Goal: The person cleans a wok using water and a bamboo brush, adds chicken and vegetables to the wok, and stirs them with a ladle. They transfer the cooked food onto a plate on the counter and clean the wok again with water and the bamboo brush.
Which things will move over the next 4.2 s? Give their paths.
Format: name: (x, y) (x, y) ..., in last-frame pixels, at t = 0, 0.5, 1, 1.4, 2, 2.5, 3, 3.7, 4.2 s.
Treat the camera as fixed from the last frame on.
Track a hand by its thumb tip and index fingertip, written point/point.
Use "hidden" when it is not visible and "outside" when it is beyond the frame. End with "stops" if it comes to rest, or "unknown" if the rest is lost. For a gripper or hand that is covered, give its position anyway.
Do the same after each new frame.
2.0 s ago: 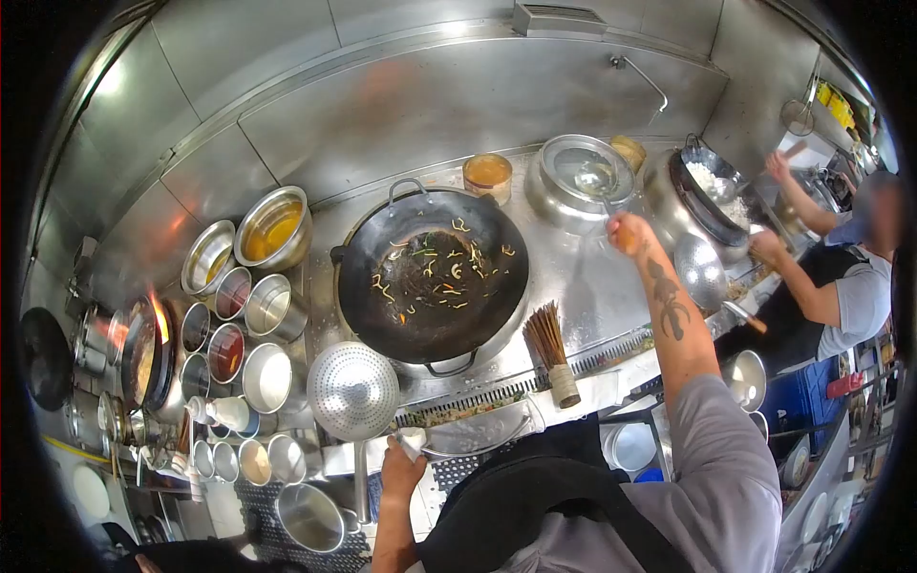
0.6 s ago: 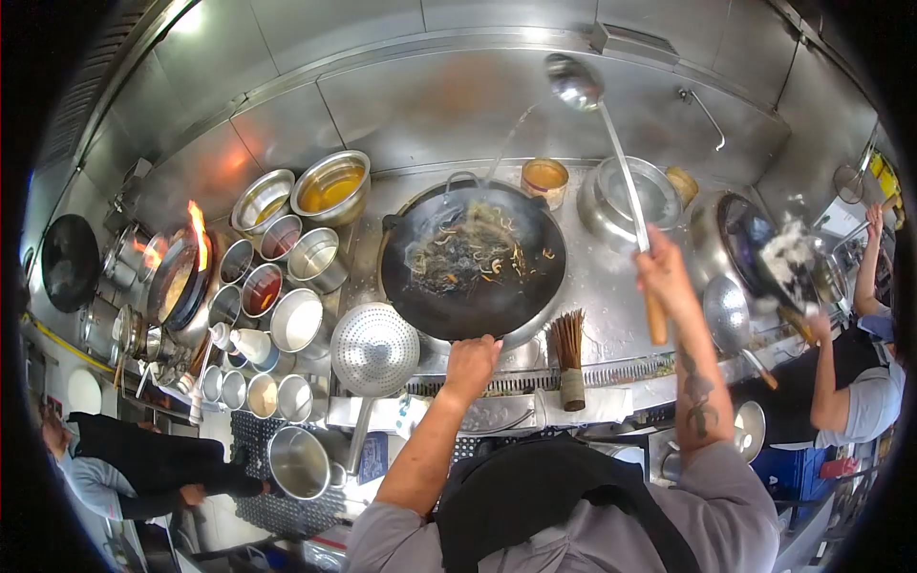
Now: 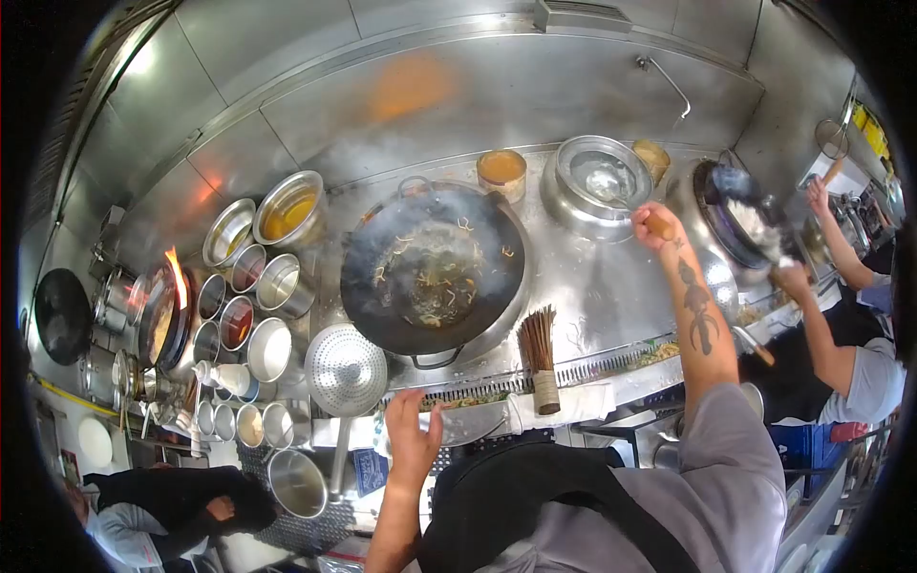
steel ladle with wooden handle: (625, 201) (524, 255) (445, 299) (378, 362) (341, 336) (335, 346) (325, 345) (353, 349) (377, 349)
bamboo wok brush: (542, 361) (542, 361) (542, 361) (542, 361) (563, 293) (420, 269) (443, 280) (457, 285) (462, 261)
left hand: (435, 411)/(424, 395) (446, 429)/(444, 407) (427, 425)/(432, 409) (381, 377)/(415, 380) (320, 386)/(331, 368) (297, 387)/(305, 370) (285, 371)/(293, 364) (311, 410)/(304, 411) (362, 428)/(354, 431)
right hand: (639, 208)/(642, 210) (594, 279)/(566, 278) (473, 336)/(475, 332) (452, 392)/(448, 384) (564, 330)/(569, 316) (444, 290)/(446, 280) (456, 292)/(459, 281) (475, 294)/(481, 278) (472, 282)/(486, 273)

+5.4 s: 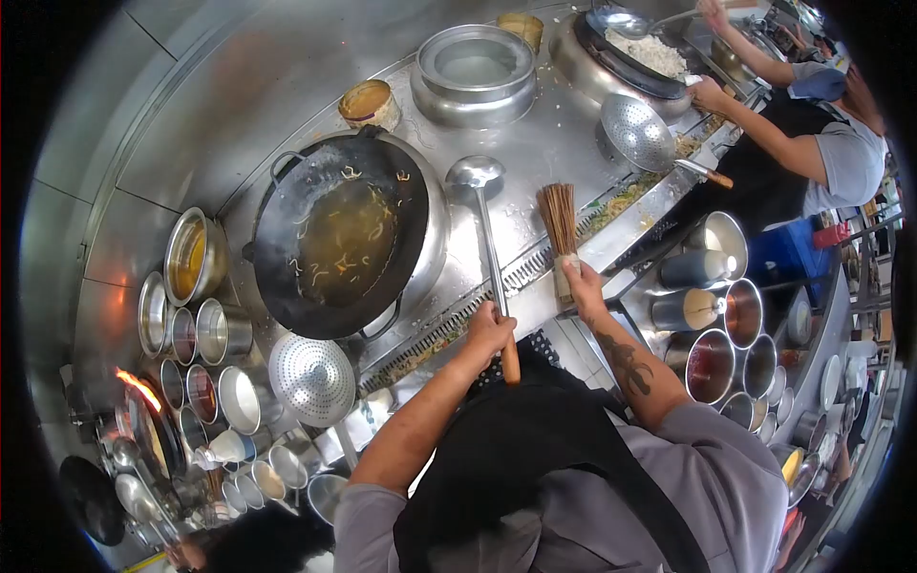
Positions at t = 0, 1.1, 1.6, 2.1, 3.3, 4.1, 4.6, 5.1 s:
large black wok: (341, 236) (332, 241) (328, 241) (325, 243) (317, 251) (317, 251) (320, 253) (318, 246)
steel ladle with wooden handle: (490, 251) (475, 285) stops
bamboo wok brush: (562, 239) (290, 313) (271, 247) (342, 199) (349, 207) (305, 235) (329, 234) (335, 210)
left hand: (512, 320)/(502, 311) (383, 329)/(381, 334) (385, 330)/(381, 335) (382, 330)/(379, 337) (445, 492)/(440, 495) (371, 507)/(373, 507) (382, 342)/(373, 338) (371, 330)/(368, 338)
right hand: (564, 260)/(561, 259) (312, 308)/(318, 296) (285, 252)/(295, 244) (363, 200)/(372, 189) (377, 216)/(381, 197) (324, 236)/(332, 223) (344, 231)/(355, 220) (350, 212)/(356, 197)

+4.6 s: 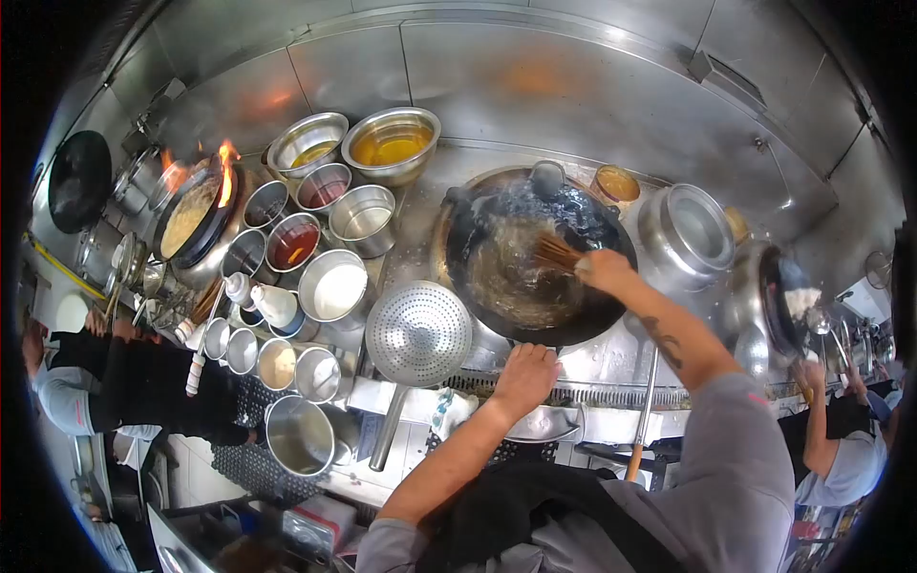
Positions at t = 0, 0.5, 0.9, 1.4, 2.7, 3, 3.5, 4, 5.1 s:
bamboo wok brush: (565, 258) (576, 246) (581, 233) (516, 232) (609, 294) (595, 264) (579, 298) (607, 260) (581, 222)
left hand: (557, 369)/(549, 360) (550, 353)/(537, 356) (548, 353)/(534, 357) (549, 356)/(539, 357) (405, 514)/(407, 519) (405, 524)/(407, 529) (415, 529)/(419, 535) (410, 530)/(414, 535) (429, 497)/(431, 504)
right hand: (581, 269)/(588, 268) (588, 259)/(596, 253) (595, 246)/(601, 239) (532, 257)/(543, 252) (633, 305)/(638, 300) (614, 273)/(622, 270) (598, 311)/(607, 309) (623, 280)/(630, 267) (592, 242)/(600, 235)

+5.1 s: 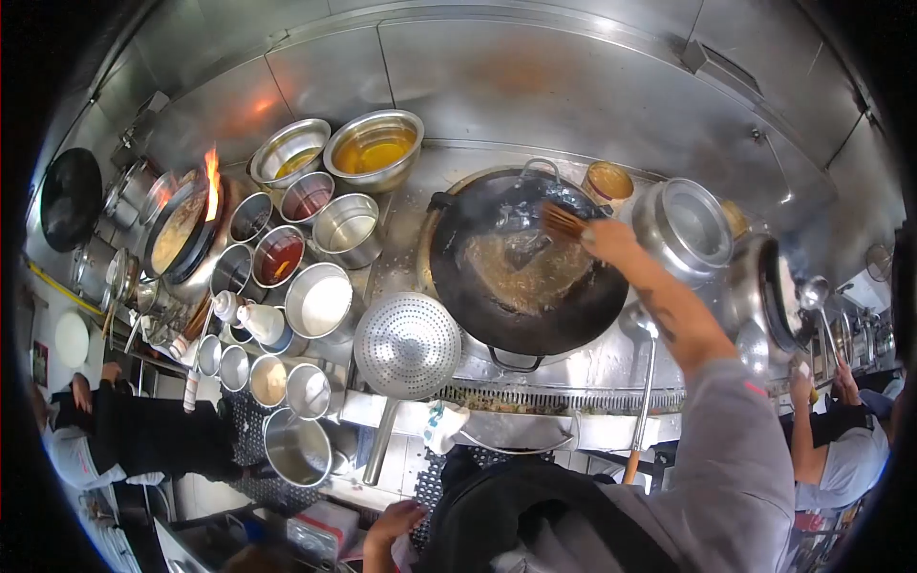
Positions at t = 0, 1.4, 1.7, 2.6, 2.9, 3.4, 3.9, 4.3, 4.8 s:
bamboo wok brush: (570, 226) (493, 243) (477, 239) (488, 295) (585, 239) (565, 251) (583, 298) (570, 237) (497, 244)
left hand: (424, 509)/(426, 515) (515, 366)/(509, 363) (524, 387)/(527, 370) (468, 484)/(469, 475) (432, 512)/(429, 509) (412, 551)/(413, 557) (498, 411)/(494, 393) (532, 367)/(524, 364) (538, 370)/(531, 367)
right hand: (582, 247)/(591, 239) (513, 265)/(517, 259) (494, 273)/(503, 266) (510, 316)/(514, 309) (600, 264)/(608, 260) (582, 266)/(586, 263) (599, 306)/(608, 296) (584, 252)/(591, 248) (515, 266)/(521, 263)

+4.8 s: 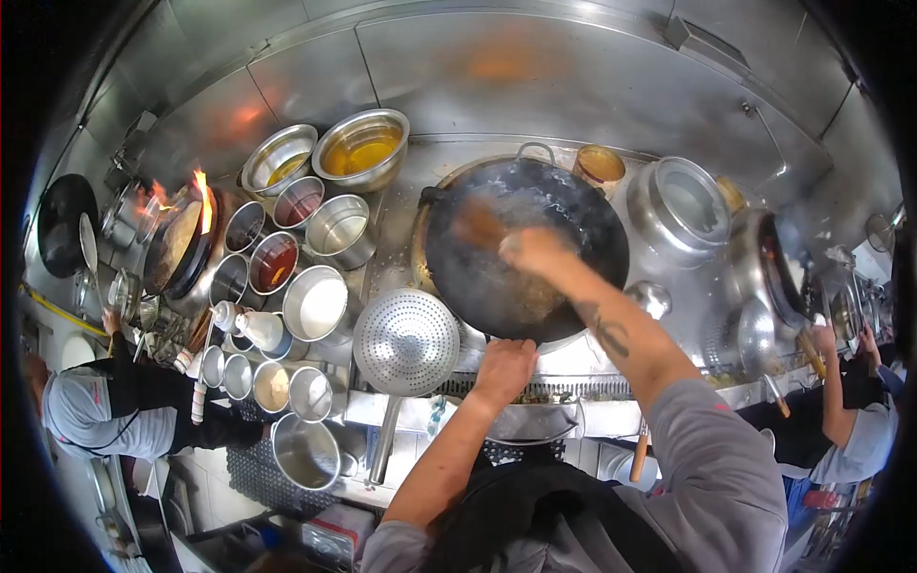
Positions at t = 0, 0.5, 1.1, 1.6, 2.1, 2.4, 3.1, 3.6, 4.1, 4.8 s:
bamboo wok brush: (487, 233) (455, 275) (488, 221) (571, 246) (490, 274) (551, 224) (527, 219) (592, 234) (482, 245) (610, 233)
left hand: (536, 358)/(528, 356) (530, 416)/(526, 402) (535, 391)/(533, 360) (534, 363)/(527, 363) (535, 359)/(531, 360) (538, 362)/(532, 361) (536, 361)/(529, 361) (539, 404)/(536, 363) stops
right hand: (506, 255)/(513, 251) (480, 297)/(493, 289) (497, 233)/(503, 232) (587, 264)/(596, 257) (509, 301)/(520, 288) (563, 241)/(575, 238) (542, 237)/(549, 238) (605, 261)/(617, 256) (502, 265)/(510, 257) (628, 246)/(640, 241)

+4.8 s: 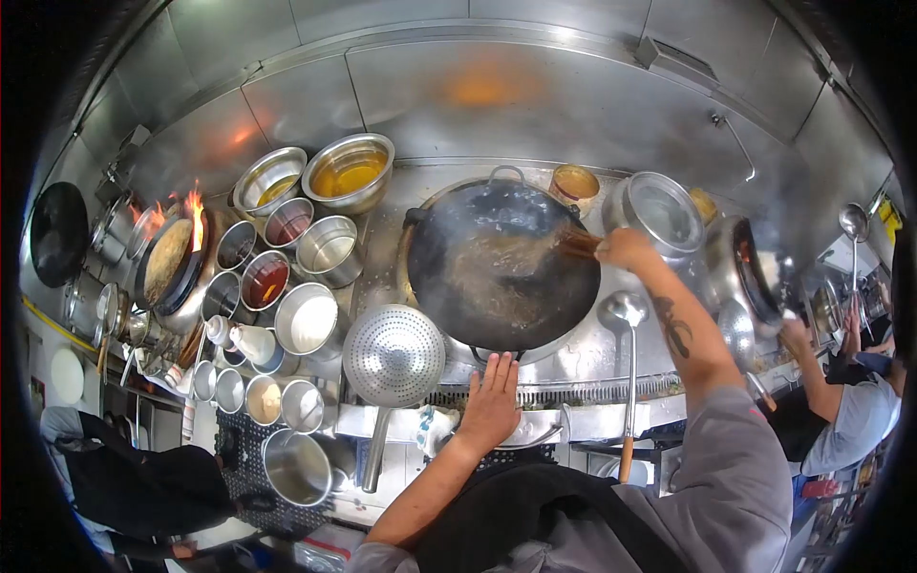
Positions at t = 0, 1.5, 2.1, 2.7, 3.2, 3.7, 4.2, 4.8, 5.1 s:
large black wok: (503, 265) (503, 265) (503, 265) (503, 265) (503, 265) (505, 267) (499, 287) (525, 270) (558, 262)
bamboo wok brush: (583, 245) (550, 270) (540, 275) (479, 257) (660, 279) (678, 389) (667, 360) (554, 347) (596, 234)
white cloth: (436, 428) (415, 453) (392, 487) (401, 475) (479, 370) (479, 361) (454, 382) (501, 354) (551, 329)
left hand: (521, 409)/(514, 364) (427, 466)/(427, 437) (397, 486)/(402, 467) (365, 460)/(411, 451) (460, 348)/(487, 353) (494, 354)/(494, 354) (474, 380)/(473, 380) (532, 357)/(516, 340) (583, 350)/(554, 316)
right hand: (601, 256)/(612, 251) (567, 284)/(573, 268) (556, 276)/(564, 268) (497, 276)/(503, 269) (673, 330)/(680, 317) (688, 404)/(674, 409) (684, 383)/(667, 385) (571, 364)/(555, 365) (605, 243)/(589, 255)

